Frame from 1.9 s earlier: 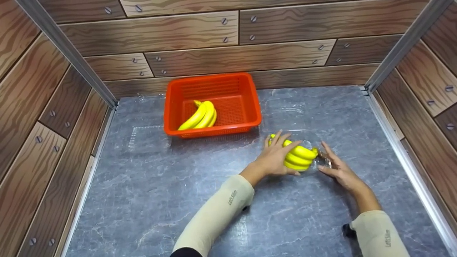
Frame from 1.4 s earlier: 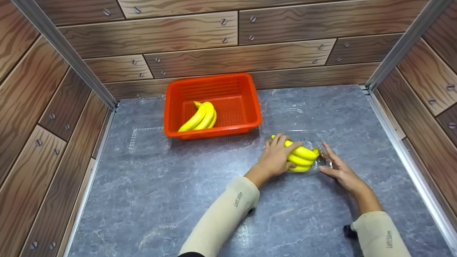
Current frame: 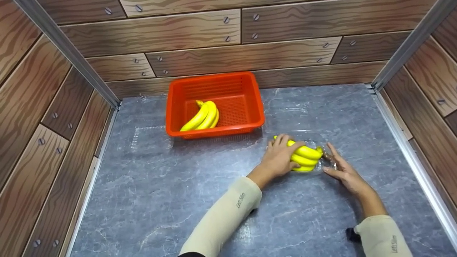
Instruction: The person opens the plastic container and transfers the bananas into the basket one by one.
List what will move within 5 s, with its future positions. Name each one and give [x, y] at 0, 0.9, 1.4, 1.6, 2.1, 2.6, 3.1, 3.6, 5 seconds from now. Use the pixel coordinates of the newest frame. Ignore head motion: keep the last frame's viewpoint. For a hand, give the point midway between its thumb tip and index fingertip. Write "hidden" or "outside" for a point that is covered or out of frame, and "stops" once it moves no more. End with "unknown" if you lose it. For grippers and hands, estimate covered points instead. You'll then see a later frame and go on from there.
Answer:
yellow banana bunch: [301, 155] [301, 155] [301, 155] [302, 155] [301, 154] [305, 148] [307, 143] [306, 140] [279, 109]
left hand: [307, 156] [307, 157] [308, 157] [308, 156] [308, 154] [308, 149] [309, 145] [307, 142] [279, 115]

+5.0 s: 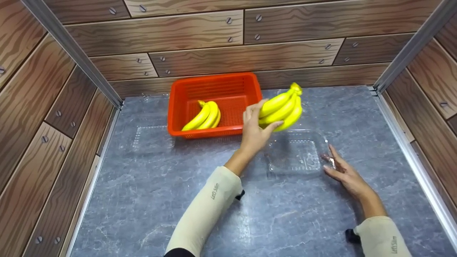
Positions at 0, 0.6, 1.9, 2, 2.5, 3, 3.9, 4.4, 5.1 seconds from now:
yellow banana bunch: [281, 110] [251, 98] [238, 107] [238, 107] [236, 109] [235, 111] [230, 114] stops
left hand: [281, 115] [253, 104] [244, 112] [242, 112] [241, 116] [239, 113] [276, 137] [285, 157] [284, 158]

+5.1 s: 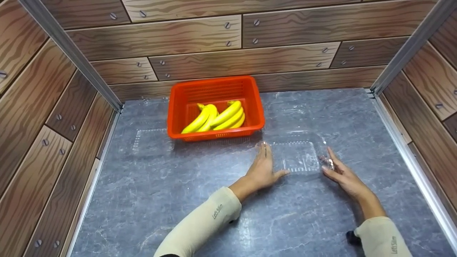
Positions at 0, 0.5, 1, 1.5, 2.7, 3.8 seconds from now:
clear plastic clamshell container: [295, 143] [296, 140] [295, 137] [293, 132] [290, 127] [291, 125]
left hand: [283, 160] [284, 157] [283, 152] [281, 147] [279, 142] [278, 140]
right hand: [329, 160] [328, 160] [327, 156] [324, 150] [322, 142] [323, 142]

